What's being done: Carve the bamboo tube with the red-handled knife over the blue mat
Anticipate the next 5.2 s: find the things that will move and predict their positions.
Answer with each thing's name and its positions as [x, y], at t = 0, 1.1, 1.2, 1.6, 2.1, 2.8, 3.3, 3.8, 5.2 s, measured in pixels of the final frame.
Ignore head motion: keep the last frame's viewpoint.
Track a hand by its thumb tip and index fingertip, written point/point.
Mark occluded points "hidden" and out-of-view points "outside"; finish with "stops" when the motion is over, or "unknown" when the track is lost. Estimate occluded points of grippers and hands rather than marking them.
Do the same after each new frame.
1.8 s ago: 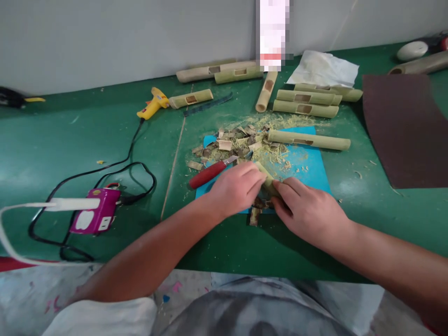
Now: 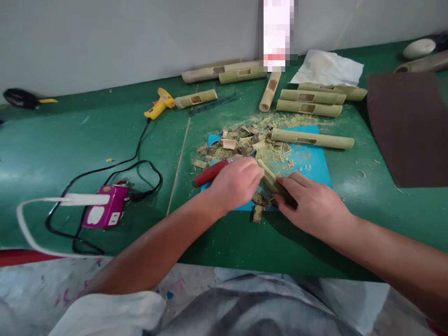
right hand: [279, 193]/[278, 190] [280, 193]/[280, 190] [280, 194]/[280, 191] [279, 194]/[278, 189] [279, 195]/[278, 190] [285, 190]/[285, 186] [284, 191]/[287, 189] [286, 190]/[289, 187] [284, 182]/[280, 172]

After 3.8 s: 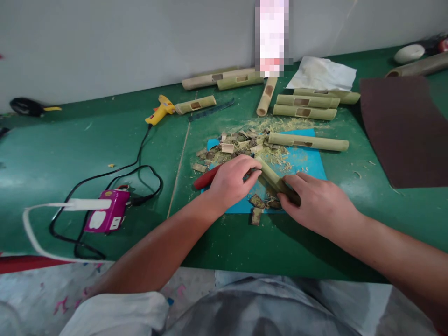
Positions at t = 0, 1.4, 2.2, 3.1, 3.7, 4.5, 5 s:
left hand: [258, 170]/[259, 170] [255, 177]/[259, 177] [256, 186]/[260, 186] [257, 184]/[260, 186] [258, 183]/[259, 186] [257, 190]/[258, 193] [257, 188]/[252, 193]
right hand: [284, 193]/[287, 190] [283, 185]/[278, 175] [284, 187]/[278, 180] stops

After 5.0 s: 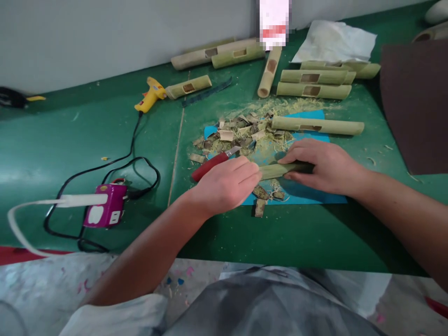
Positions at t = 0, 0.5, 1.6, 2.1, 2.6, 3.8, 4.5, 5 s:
green bamboo tube: [281, 170] [285, 169] [289, 168] [288, 162] [290, 168] stops
left hand: [261, 178]/[256, 183] [265, 175]/[259, 182] [270, 172]/[265, 178] [266, 159]/[266, 161] [279, 161]/[276, 164] [286, 168]/[279, 173] [284, 167]/[281, 168] [288, 172]/[280, 176]
right hand: [287, 175]/[283, 169] [288, 175]/[283, 168] [288, 174]/[283, 167] [296, 171]/[294, 168] [289, 175]/[299, 179] [289, 180]/[296, 182] [298, 184]/[308, 187] [295, 185]/[304, 186]

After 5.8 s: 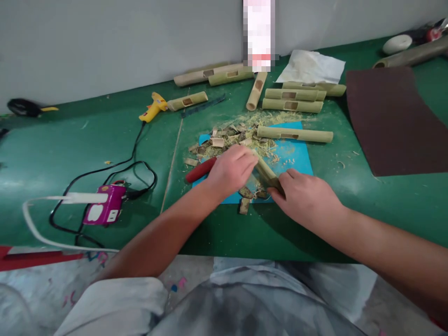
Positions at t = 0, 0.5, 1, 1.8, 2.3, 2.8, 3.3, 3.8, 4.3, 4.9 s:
right hand: [275, 188]/[284, 189] [277, 195]/[287, 197] stops

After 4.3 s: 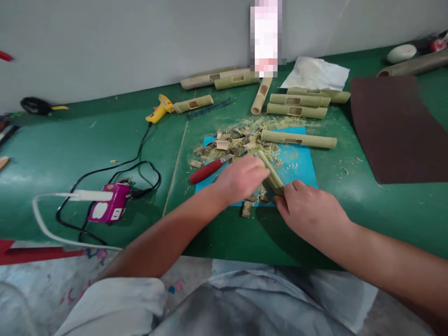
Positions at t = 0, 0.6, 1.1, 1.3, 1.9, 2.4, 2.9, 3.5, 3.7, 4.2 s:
green bamboo tube: [274, 178] [274, 176] [272, 175] [273, 177] [269, 177] [268, 174] [272, 170] [270, 170] [269, 170] [267, 168]
left hand: [267, 173]/[264, 176] [269, 175]/[265, 180] [259, 161]/[259, 165] [256, 158]/[259, 157] [247, 156]/[250, 155] [246, 157]/[249, 156] [247, 160]/[252, 158] [252, 165]/[254, 165] [252, 166]/[254, 165] [250, 162]/[254, 163]
right hand: [281, 196]/[291, 199] [282, 196]/[290, 199] [281, 195]/[290, 199] [280, 196]/[291, 199] [284, 193]/[292, 194] [278, 181]/[282, 170] [285, 176]/[282, 171] [273, 178]/[275, 168] [272, 177]/[272, 168] [271, 175]/[274, 172]

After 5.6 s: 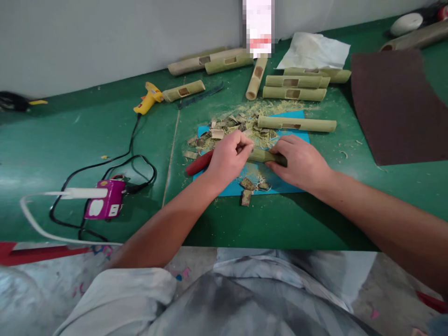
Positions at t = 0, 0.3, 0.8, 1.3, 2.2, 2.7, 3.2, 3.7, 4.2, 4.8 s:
long dark sandpaper strip: [202, 96] [202, 96] [202, 96] [202, 96] [202, 96] [202, 96] [202, 96] hidden hidden [168, 29]
small dark sandpaper scrap: [240, 148] [240, 149] [238, 153] [242, 145] [235, 163] [239, 137] hidden hidden hidden hidden
left hand: [248, 149]/[247, 151] [249, 149]/[248, 152] [249, 150]/[248, 153] [241, 146]/[241, 143] [250, 159]/[250, 161] [237, 139]/[238, 137] [215, 95]/[214, 91] [216, 94]/[214, 90] [219, 90]/[214, 84] outside
right hand: [270, 163]/[272, 159] [270, 162]/[272, 160] [269, 163]/[271, 161] [269, 166]/[270, 161] [270, 166]/[269, 159] [267, 169]/[270, 159] [275, 160]/[276, 144] [280, 155]/[277, 142] [283, 153]/[278, 141] [292, 126]/[286, 114]

